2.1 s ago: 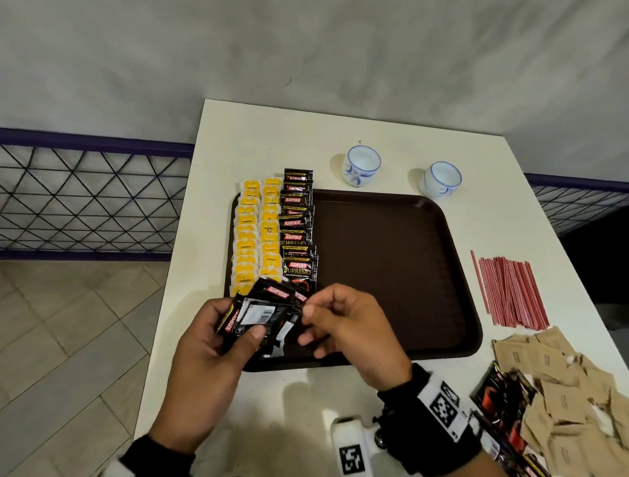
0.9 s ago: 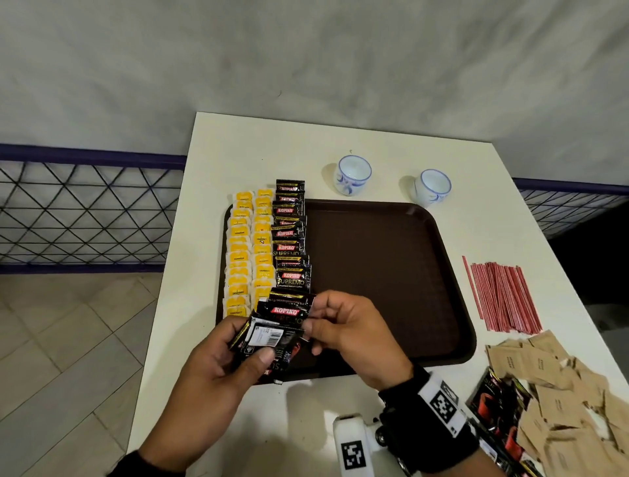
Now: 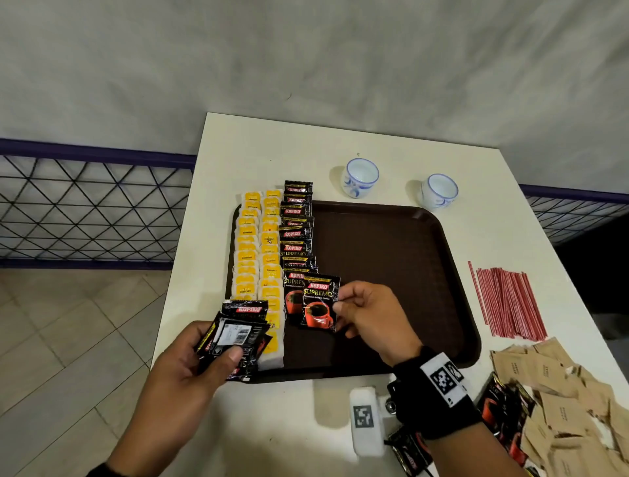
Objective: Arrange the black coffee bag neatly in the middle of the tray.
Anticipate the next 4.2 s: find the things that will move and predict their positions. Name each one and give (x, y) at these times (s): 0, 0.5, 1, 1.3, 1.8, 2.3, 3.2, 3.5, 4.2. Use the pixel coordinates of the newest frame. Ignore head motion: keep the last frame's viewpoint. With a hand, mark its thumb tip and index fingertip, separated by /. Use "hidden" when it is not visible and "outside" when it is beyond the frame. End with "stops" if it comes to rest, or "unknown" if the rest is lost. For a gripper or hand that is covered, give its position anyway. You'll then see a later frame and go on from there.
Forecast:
bunch of black coffee sachets: (236, 338) (233, 344) (237, 349) (237, 348) (237, 348) (241, 316) (282, 252) stops
black coffee sachet: (319, 302) (305, 305) (303, 303) (303, 300) (302, 300) (307, 303) (301, 294) stops
left hand: (232, 355)/(236, 337) (231, 362)/(234, 340) (236, 365)/(237, 345) (236, 364)/(236, 343) (235, 365)/(238, 344) (240, 333)/(243, 315) (280, 258)/(281, 248) stops
right hand: (335, 307)/(335, 303) (322, 305)/(322, 302) (322, 303)/(319, 298) (319, 301)/(319, 300) (310, 301)/(317, 297) (315, 307)/(320, 301) (327, 283)/(336, 275) (327, 281)/(328, 270) (335, 270)/(340, 261)

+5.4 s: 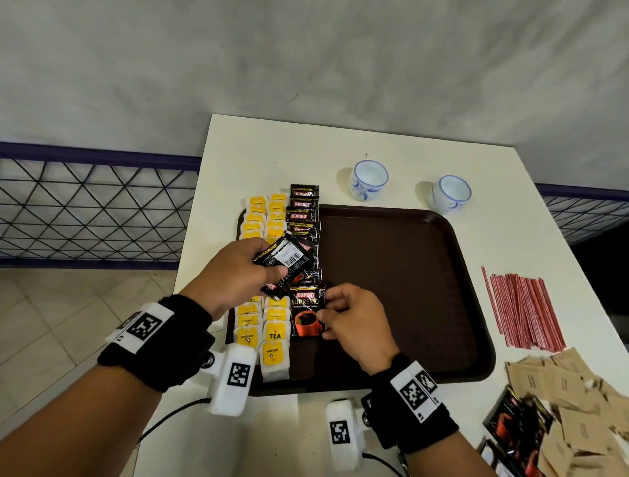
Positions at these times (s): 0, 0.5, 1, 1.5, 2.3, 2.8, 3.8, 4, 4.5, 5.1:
bunch of black coffee sachets: (285, 263) (274, 259) (279, 287) (276, 310) (272, 347) (226, 362) (245, 364) (252, 356) (263, 362) (258, 357)
black coffee sachet: (308, 311) (303, 313) (300, 327) (300, 327) (300, 327) (300, 327) hidden hidden hidden hidden
black coffee sachet: hidden hidden hidden (302, 296) (300, 331) (314, 330) (301, 337) stops
black coffee sachet: hidden hidden hidden hidden hidden hidden hidden hidden (288, 374) (302, 368)
left hand: (283, 271)/(281, 260) (275, 265)/(274, 252) (278, 294)/(287, 274) (273, 318)/(282, 294) (268, 357)/(282, 332) (218, 389)/(237, 343) (247, 372)/(254, 347) (242, 368)/(255, 339) (257, 373)/(264, 343) (254, 368)/(261, 336)
right hand: (320, 312)/(320, 300) (319, 309)/(321, 301) (325, 296)/(327, 293) (317, 294)/(316, 302) (315, 331)/(314, 308) (334, 327)/(333, 321) (324, 324)/(327, 319) (331, 319)/(331, 317) (304, 363)/(288, 350) (317, 355)/(313, 365)

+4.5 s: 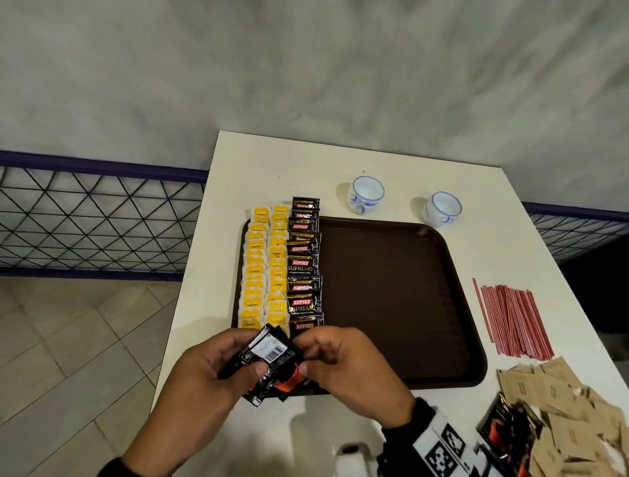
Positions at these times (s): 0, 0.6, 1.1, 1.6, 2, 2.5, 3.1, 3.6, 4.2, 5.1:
bunch of black coffee sachets: (265, 362) (262, 357) (256, 363) (302, 376) (316, 376) (327, 376) (368, 368) (376, 362) hidden hidden
black coffee sachet: (290, 374) (303, 369) (309, 355) hidden hidden hidden (329, 330) stops
black coffee sachet: hidden hidden hidden hidden hidden hidden hidden hidden (443, 340) (359, 228)
black coffee sachet: hidden hidden hidden hidden hidden hidden hidden hidden (357, 364) (331, 365)
left hand: (259, 373)/(268, 344) (257, 368)/(265, 337) (238, 370)/(255, 341) (274, 379)/(293, 373) (298, 365)/(313, 331) (303, 356)/(311, 343) (349, 340)/(366, 340) (355, 333)/(375, 346) (340, 346)/(369, 347) (318, 364)/(331, 364)
right hand: (304, 364)/(290, 351) (317, 357)/(313, 365) (323, 354)/(325, 352) (309, 361)/(305, 344) (322, 375)/(317, 333) (332, 381)/(319, 333) (371, 363)/(362, 329) (381, 361)/(389, 356) (390, 329)/(388, 321) (364, 233)/(367, 230)

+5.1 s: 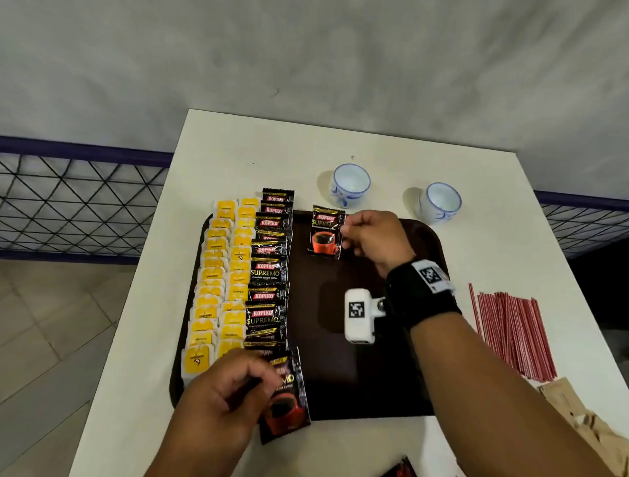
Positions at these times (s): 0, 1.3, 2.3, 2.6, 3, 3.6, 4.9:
black coffee sachet: (326, 232) (307, 215) (309, 209) stops
black coffee sachet: (282, 395) (284, 414) (283, 346) (302, 331) (320, 243) (305, 227) (306, 230)
left hand: (271, 391)/(278, 398) (276, 426)/(278, 410) (275, 345)/(283, 319) (290, 340)/(297, 303) (259, 360)/(267, 340) (255, 414)/(266, 399) (286, 447)/(300, 435)
right hand: (343, 231)/(345, 229) (324, 210)/(318, 213) (318, 280)/(314, 282) (321, 328)/(320, 325) (338, 245)/(338, 242) (325, 228)/(323, 226) (383, 298)/(378, 294)

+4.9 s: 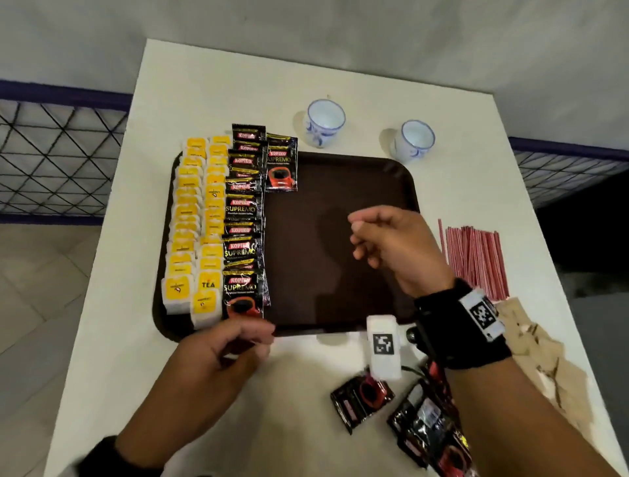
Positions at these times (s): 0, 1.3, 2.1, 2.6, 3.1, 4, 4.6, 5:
second bunch of black coffee sachets: (425, 423) (456, 471) (447, 467) (425, 452) (404, 439) (286, 336) (230, 315) (231, 322)
black coffee sachet: hidden hidden hidden hidden hidden (310, 292) (304, 181) (282, 178)
black coffee sachet: hidden hidden hidden hidden hidden (328, 340) (279, 322) (279, 333)
black coffee sachet: hidden hidden hidden hidden hidden (280, 339) (233, 325) (232, 334)
left hand: (265, 354)/(277, 341) (413, 429)/(412, 396) (422, 451)/(421, 406) (400, 437)/(401, 404) (384, 423)/(383, 402) (286, 332)/(282, 302) (249, 320)/(239, 290) (238, 335)/(237, 301)
right hand: (355, 226)/(350, 222) outside/(450, 469) (439, 464)/(432, 441) (414, 442)/(412, 409) (396, 424)/(401, 418) (317, 301)/(319, 294) (331, 182)/(325, 166) (305, 172)/(307, 163)

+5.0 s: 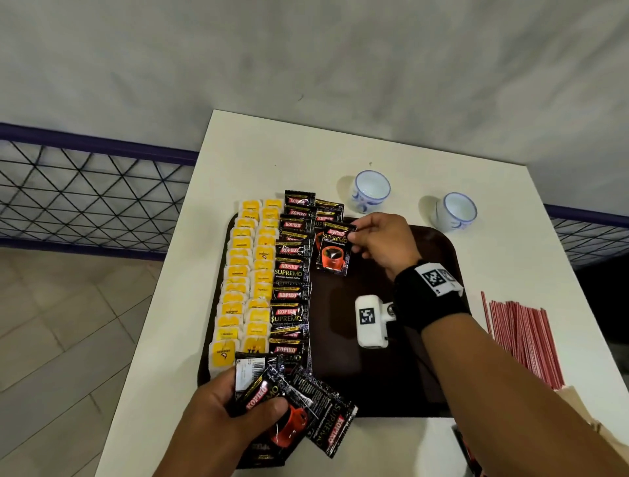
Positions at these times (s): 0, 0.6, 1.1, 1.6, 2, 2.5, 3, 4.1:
second bunch of black coffee sachets: (287, 407) (291, 412) (292, 414) (284, 388) (283, 358) (285, 374) (275, 385) (280, 391)
black coffee sachet: (327, 416) (331, 417) (331, 418) (325, 383) (337, 352) (369, 307) (338, 259) (327, 255)
black coffee sachet: (279, 413) (282, 415) (282, 417) (276, 394) (286, 361) (292, 369) (282, 382) (286, 387)
left hand: (284, 414)/(285, 375) (288, 418)/(285, 377) (290, 420)/(285, 377) (295, 396)/(282, 355) (289, 357)/(288, 329) (295, 365)/(292, 334) (286, 380)/(285, 348) (292, 391)/(287, 348)
right hand: (351, 238)/(354, 230) (342, 231)/(346, 222) (339, 230)/(343, 221) (348, 235)/(352, 232) (358, 349)/(348, 318) (374, 316)/(373, 316) (350, 257)/(355, 254) (339, 250)/(343, 253)

